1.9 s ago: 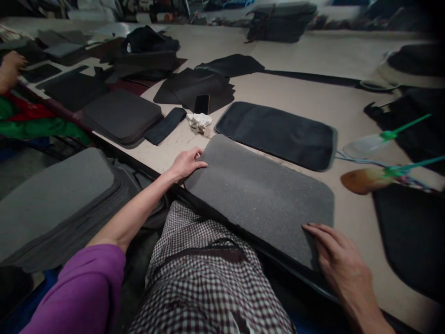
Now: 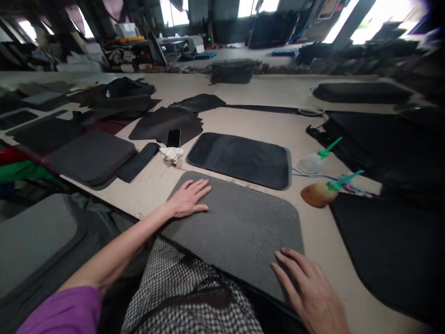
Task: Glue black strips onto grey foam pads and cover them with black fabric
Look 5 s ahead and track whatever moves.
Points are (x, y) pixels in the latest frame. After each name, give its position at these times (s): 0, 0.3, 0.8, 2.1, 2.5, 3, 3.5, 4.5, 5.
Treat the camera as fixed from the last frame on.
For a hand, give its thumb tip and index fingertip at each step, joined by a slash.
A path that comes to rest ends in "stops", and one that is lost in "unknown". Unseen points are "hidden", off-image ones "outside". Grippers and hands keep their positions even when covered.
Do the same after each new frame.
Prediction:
left hand: (207, 208)/(212, 188) (193, 183)/(194, 170) (196, 174)/(196, 172) (198, 174)/(197, 173) (196, 173)/(198, 167) (213, 242)/(219, 211) (190, 228)/(198, 203) (199, 225)/(210, 207) (198, 225)/(209, 206)
right hand: (277, 271)/(277, 256) (278, 271)/(277, 256) (280, 271)/(278, 255) (279, 270)/(277, 255) (279, 277)/(276, 258) (278, 278)/(276, 258) (276, 274)/(276, 256) (227, 255)/(216, 226) (249, 215)/(250, 191)

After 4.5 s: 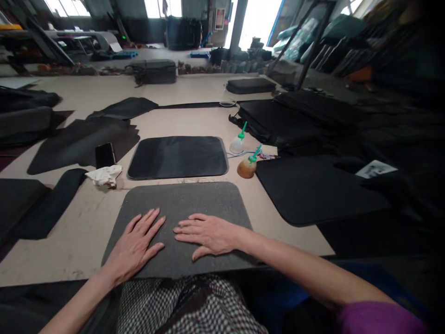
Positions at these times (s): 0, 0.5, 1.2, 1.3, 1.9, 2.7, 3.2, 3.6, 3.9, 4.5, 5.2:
amber glue bottle with green nozzle: (247, 168) (247, 168) (247, 168) (247, 168) (248, 166) (207, 177) (154, 212) (142, 223) (140, 219) (150, 194) (161, 183)
left hand: (161, 243)/(167, 219) (160, 244)/(166, 219) (162, 208)/(162, 190) (166, 218)/(167, 198) (166, 219)/(168, 200) (163, 221)/(165, 203) (168, 247)/(164, 221) (169, 246)/(164, 218) (169, 247)/(164, 218) (167, 247)/(163, 217) (162, 226)/(157, 206)
right hand: (193, 259)/(176, 237) (203, 210)/(198, 187) (207, 215)/(203, 190) (207, 215)/(203, 191) (245, 173)/(258, 164) (206, 191)/(209, 170) (136, 233)/(143, 207) (119, 245)/(122, 219) (117, 241)/(119, 216) (131, 208)/(135, 189) (144, 193)/(150, 177)

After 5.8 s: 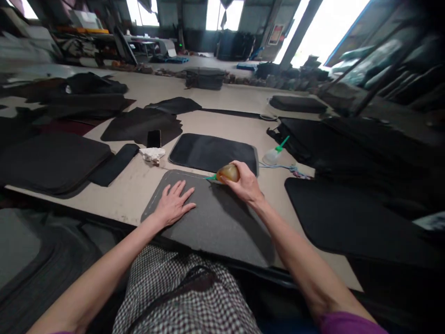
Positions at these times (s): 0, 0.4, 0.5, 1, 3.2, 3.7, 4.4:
grey foam pad: (207, 215) (207, 215) (207, 215) (211, 215) (224, 210) stops
amber glue bottle with green nozzle: (228, 173) (277, 189) (285, 192) hidden (351, 272) (317, 230) (335, 202)
left hand: (194, 204)/(193, 189) (193, 204)/(193, 189) (193, 204)/(193, 189) (184, 195)/(186, 186) (141, 210)/(137, 204) (198, 223)/(200, 205) (193, 213)/(198, 205)
right hand: (223, 177)/(228, 167) (271, 190)/(279, 181) (278, 193)/(287, 184) unknown

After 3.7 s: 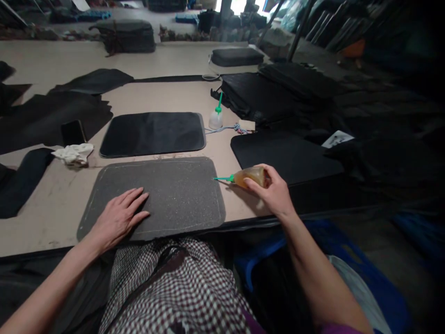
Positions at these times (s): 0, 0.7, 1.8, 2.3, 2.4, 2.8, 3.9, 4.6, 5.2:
amber glue bottle with green nozzle: (250, 178) (262, 149) (224, 139) stops
black fabric strip: hidden hidden hidden hidden hidden (122, 165) (186, 205) (188, 194) (187, 190)
left hand: (146, 214)/(148, 194) (133, 208)/(141, 196) unknown
right hand: (246, 180)/(253, 170) (255, 152)/(258, 137) (217, 142)/(224, 134) (219, 163)/(215, 158) (206, 173)/(201, 171) (131, 205)/(120, 201) (185, 207)/(188, 192) (190, 213)/(189, 208) (189, 214)/(191, 210)

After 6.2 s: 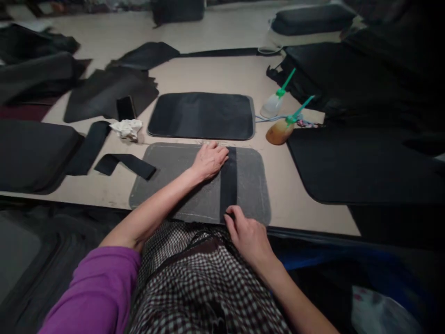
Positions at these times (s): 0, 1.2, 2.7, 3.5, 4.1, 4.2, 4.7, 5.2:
black fabric strip: (125, 161) (128, 157) (175, 187) (178, 183) (170, 187) (168, 187) (173, 184) (172, 187)
left hand: (229, 158)/(227, 156) (111, 158)/(113, 156) (171, 145)/(170, 147) (178, 144)/(176, 145) (167, 143)/(164, 144) (165, 144)/(163, 146) (172, 143)/(170, 144) (170, 145)/(167, 147)
right hand: (229, 218)/(228, 215) (189, 213)/(187, 211) (178, 205)/(178, 194) (175, 200)/(175, 196) (170, 206)/(168, 205) (168, 206)/(167, 206) (170, 201)/(169, 201) (172, 205)/(170, 205)

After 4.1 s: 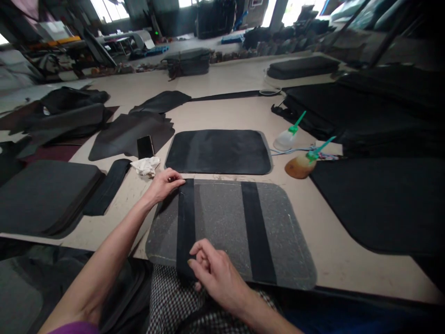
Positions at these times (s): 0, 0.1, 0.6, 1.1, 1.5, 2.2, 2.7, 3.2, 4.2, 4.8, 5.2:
black fabric strip: (186, 227) (184, 227) (188, 223) (188, 226) (189, 224) (193, 222) (192, 220) (188, 221) (189, 220) (192, 219) (187, 222)
left hand: (184, 181)/(181, 182) (183, 182)/(180, 184) (189, 180)/(186, 181) (187, 182)/(184, 184) (187, 182)/(185, 184) (192, 181)/(189, 182) stops
right hand: (192, 260)/(191, 260) (191, 261)/(189, 260) (192, 253)/(190, 253) (195, 259)/(193, 259) (195, 257)/(194, 259) (197, 249)/(197, 252) (193, 250)/(195, 254) (183, 254)/(187, 254) (188, 258)/(186, 259) (209, 247)/(213, 249) (182, 278)/(180, 263)

